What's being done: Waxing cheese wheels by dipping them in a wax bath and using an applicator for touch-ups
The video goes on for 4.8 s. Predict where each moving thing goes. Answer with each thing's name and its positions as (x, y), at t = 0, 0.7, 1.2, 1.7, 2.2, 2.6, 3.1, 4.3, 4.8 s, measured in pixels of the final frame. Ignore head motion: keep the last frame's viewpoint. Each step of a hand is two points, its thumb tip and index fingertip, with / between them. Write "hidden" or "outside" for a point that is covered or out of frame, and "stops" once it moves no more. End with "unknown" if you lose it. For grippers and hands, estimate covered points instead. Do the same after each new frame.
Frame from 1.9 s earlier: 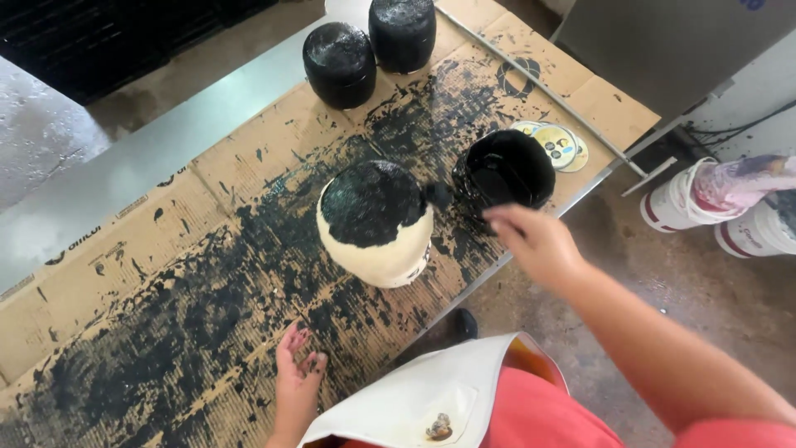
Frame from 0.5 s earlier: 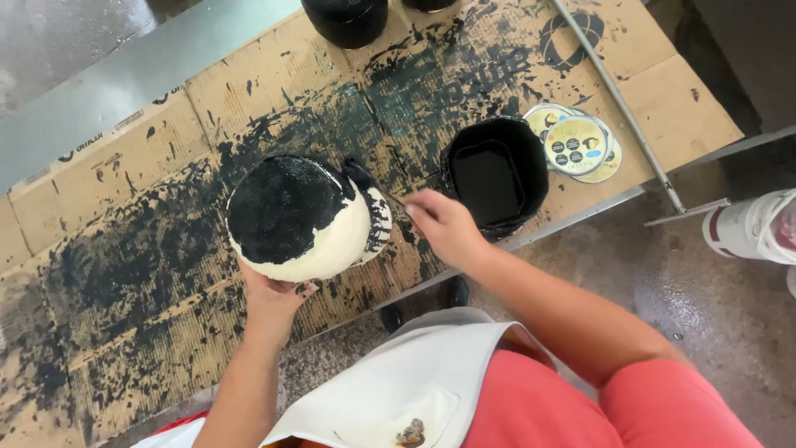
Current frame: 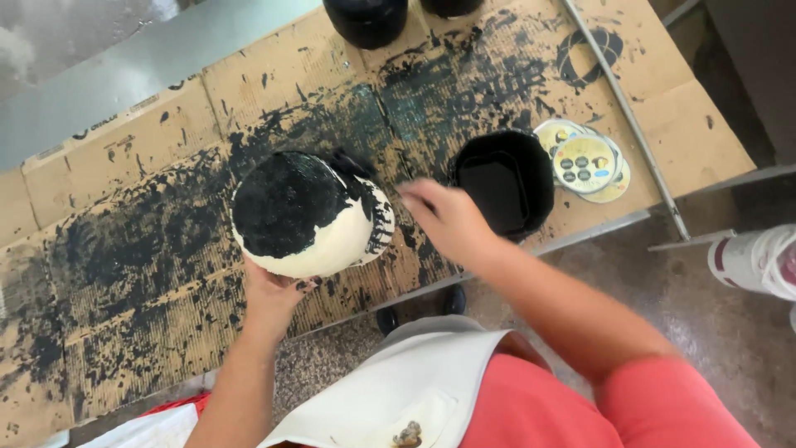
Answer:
small black wax roller: (371, 175) (394, 215) (399, 220) (397, 220) (389, 195) (375, 183) (370, 176) (386, 222) (405, 241)
left hand: (324, 282)/(257, 228) (336, 266)/(263, 228) (339, 258)/(260, 233) (221, 248)/(253, 206) (262, 295)/(273, 247) (319, 286)/(275, 250) (319, 280)/(271, 249) (325, 276)/(274, 245) (325, 282)/(272, 240)
right hand: (407, 204)/(400, 196) (429, 238)/(423, 229) (431, 245)/(422, 238) (429, 252)/(420, 244) (419, 225)/(412, 217) (410, 213)/(401, 205) (407, 214)/(399, 205) (427, 249)/(419, 237) (442, 262)/(432, 255)

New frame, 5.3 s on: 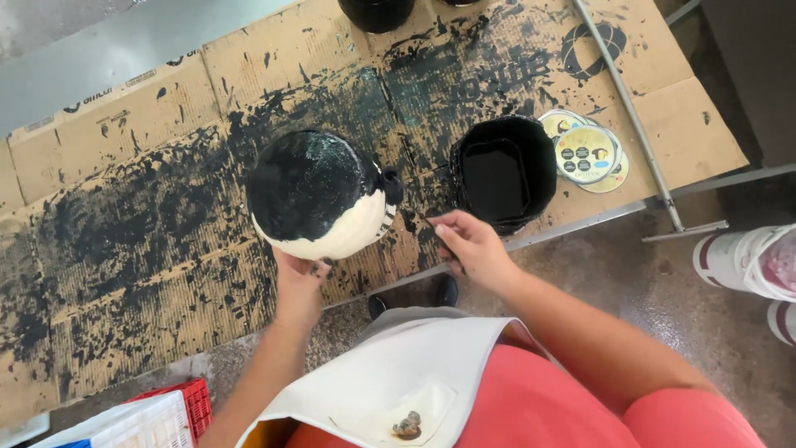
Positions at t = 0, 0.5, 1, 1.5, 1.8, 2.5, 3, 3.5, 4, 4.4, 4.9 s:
small black wax roller: (407, 203) (407, 212) (403, 200) (393, 183) (383, 166) (385, 211) (399, 211) (402, 232) (380, 171) (400, 230) (397, 230)
left hand: (340, 260)/(282, 224) (349, 259)/(287, 236) (342, 263)/(286, 237) (339, 263)/(287, 239) (346, 261)/(287, 239) (318, 268)/(281, 242) (314, 265)/(278, 216) (308, 277)/(272, 221) (324, 282)/(273, 234) (342, 267)/(268, 228) (341, 260)/(264, 218)
right hand: (438, 228)/(430, 221) (437, 229)/(430, 226) (436, 229)/(427, 222) (429, 219)/(418, 208) (416, 207)/(405, 194) (418, 250)/(418, 239) (426, 246)/(422, 235) (435, 261)/(426, 255) (408, 196)/(402, 194) (431, 255)/(424, 250) (428, 259)/(421, 251)

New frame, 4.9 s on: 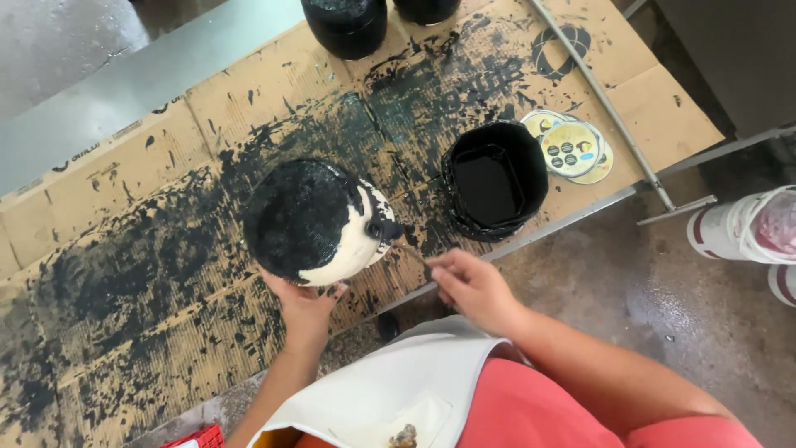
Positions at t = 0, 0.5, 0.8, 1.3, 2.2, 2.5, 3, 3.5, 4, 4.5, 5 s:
small black wax roller: (400, 244) (390, 240) (373, 224) (381, 209) (389, 206) (350, 184) (369, 228) (403, 245) (374, 190) (377, 194) (389, 201)
left hand: (349, 281)/(268, 249) (345, 284)/(248, 251) (346, 292)/(259, 252) (334, 293)/(268, 247) (332, 290)/(268, 246) (334, 289)/(270, 248) (324, 295)/(262, 247) (301, 291)/(250, 216) (326, 290)/(253, 252) (322, 292)/(257, 253) (325, 291)/(263, 253)
right hand: (435, 268)/(427, 261) (423, 278)/(416, 264) (409, 269)/(404, 257) (415, 250)/(409, 240) (415, 246)/(410, 236) (393, 225)/(385, 214) (409, 271)/(405, 255) (430, 275)/(424, 268) (404, 212)/(401, 212) (405, 216)/(403, 218) (421, 220)/(420, 222)

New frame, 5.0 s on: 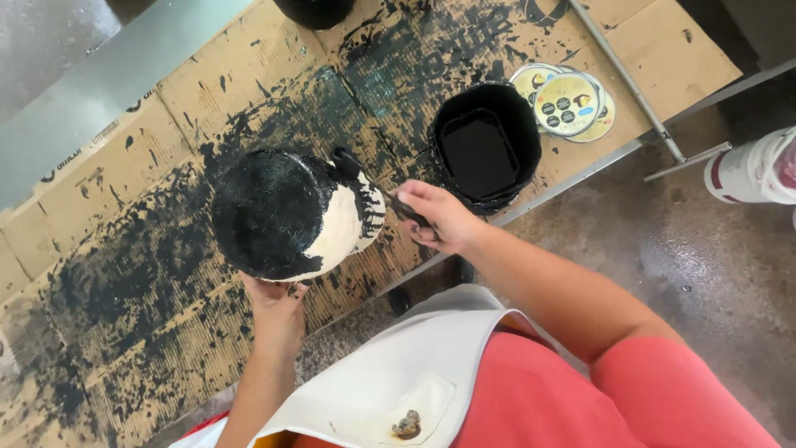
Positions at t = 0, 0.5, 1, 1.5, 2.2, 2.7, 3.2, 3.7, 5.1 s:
small black wax roller: (368, 182) (364, 188) (365, 191) (389, 220) (327, 241) (400, 224) (357, 162) (452, 159) (321, 280)
left hand: (314, 281)/(245, 250) (310, 281)/(245, 255) (311, 278)/(239, 258) (310, 281)/(239, 252) (300, 288)/(245, 249) (271, 286)/(248, 245) (232, 279)/(251, 256) (240, 286)/(257, 260) (219, 328)/(229, 307)
right hand: (404, 199)/(403, 201) (398, 207)/(393, 209) (396, 217)/(392, 223) (431, 249)/(421, 242) (378, 267)/(382, 266) (434, 245)/(423, 242) (390, 184)/(382, 187) (487, 192)/(477, 187) (351, 303)/(345, 290)

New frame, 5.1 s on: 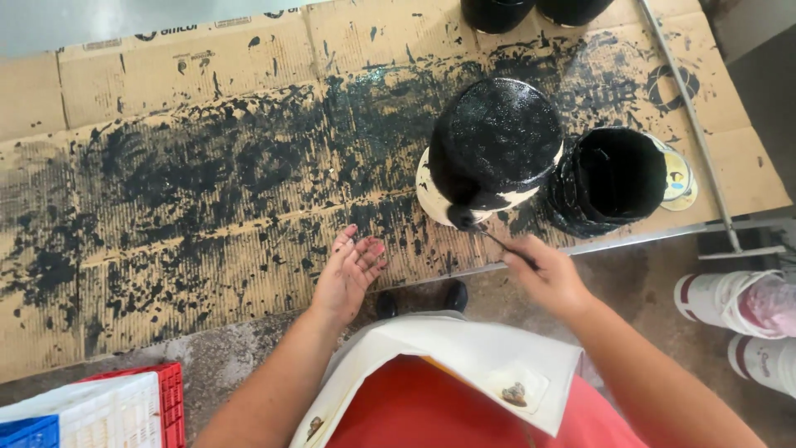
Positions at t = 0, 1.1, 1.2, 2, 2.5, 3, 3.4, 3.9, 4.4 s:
small black wax roller: (480, 230) (497, 226) (532, 225) (485, 200) (497, 192) (587, 202) (677, 181) (613, 180) (624, 178)
left hand: (349, 242)/(353, 228) (356, 234)/(361, 221) (359, 236)/(363, 224) (390, 238)/(390, 230) (403, 244)/(402, 234) (400, 249)/(397, 238) (404, 252)/(405, 243) (410, 261)/(409, 252) (425, 265)/(419, 255)
right hand: (507, 260)/(503, 247) (529, 260)/(522, 245) (560, 262)/(553, 246) (535, 233)/(521, 222) (552, 219)/(535, 214) (649, 221)/(630, 216) (711, 208)/(701, 196) (639, 192)/(630, 195) (657, 187)/(641, 185)

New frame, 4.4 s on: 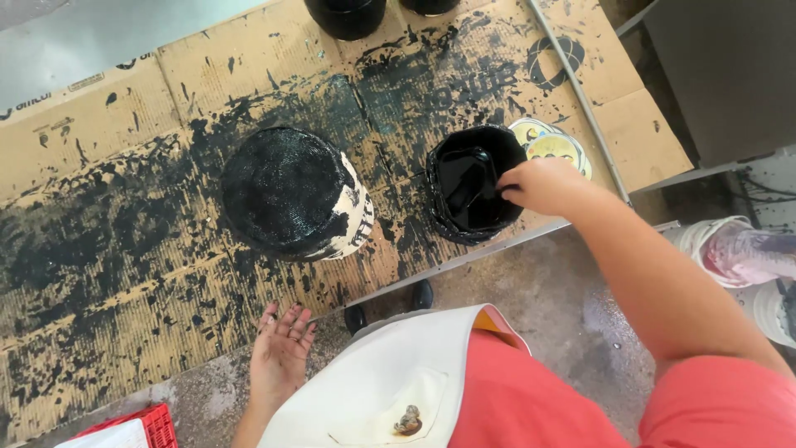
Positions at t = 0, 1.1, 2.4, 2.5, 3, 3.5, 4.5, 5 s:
small black wax roller: (479, 187) (487, 188) (367, 173) (350, 151) (374, 186) (329, 195) (319, 284) (343, 272)
left hand: (271, 321)/(275, 306) (276, 323)/(278, 308) (260, 327)/(263, 312) (261, 325)/(264, 309) (254, 316)/(259, 299) (238, 306)/(247, 288) (206, 303)/(221, 288) (201, 307)/(218, 292)
right hand: (509, 192)/(500, 190) (523, 223)/(518, 207) (403, 213)/(392, 203) (392, 190)/(381, 185) (401, 236)/(394, 222) (365, 261)/(365, 236) (333, 342)/(338, 322) (361, 318)/(358, 303)

